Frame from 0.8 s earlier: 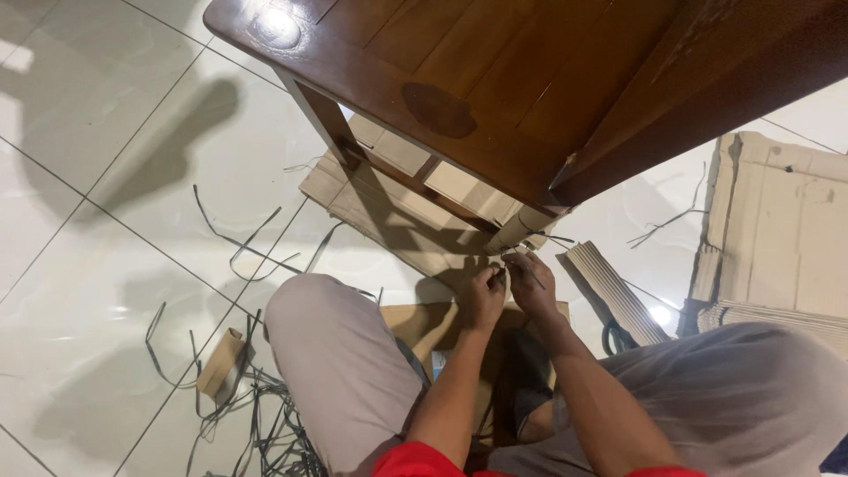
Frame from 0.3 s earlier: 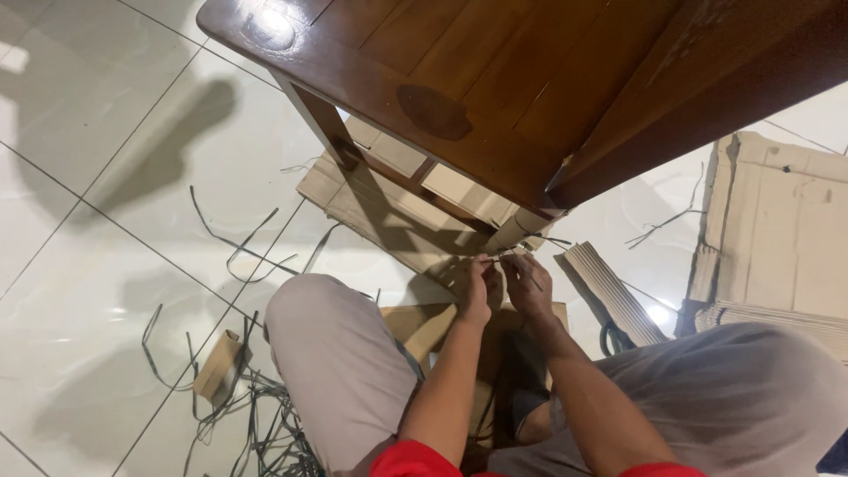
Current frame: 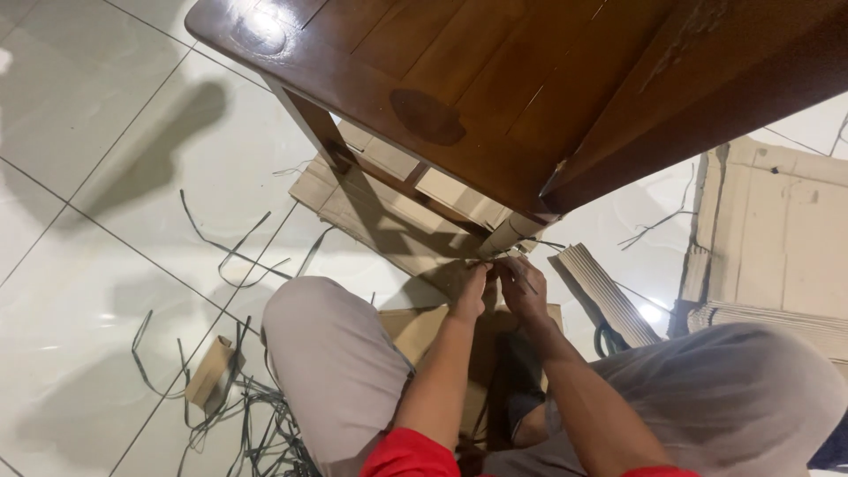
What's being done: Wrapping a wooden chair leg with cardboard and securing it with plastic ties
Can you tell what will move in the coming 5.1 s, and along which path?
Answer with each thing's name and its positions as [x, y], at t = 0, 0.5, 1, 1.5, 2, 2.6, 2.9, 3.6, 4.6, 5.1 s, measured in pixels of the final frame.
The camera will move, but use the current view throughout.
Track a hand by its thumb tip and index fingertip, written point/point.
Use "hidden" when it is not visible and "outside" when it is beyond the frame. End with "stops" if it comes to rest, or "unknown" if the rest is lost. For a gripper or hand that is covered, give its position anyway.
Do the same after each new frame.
right hand: [500, 266]/[497, 266] [500, 263]/[506, 260] [502, 265]/[501, 264] [499, 265]/[498, 267] [501, 263]/[497, 263] [503, 268]/[503, 263] [507, 264]/[511, 269] [524, 264]/[528, 274] [502, 272]/[503, 274] [500, 278]/[496, 278]

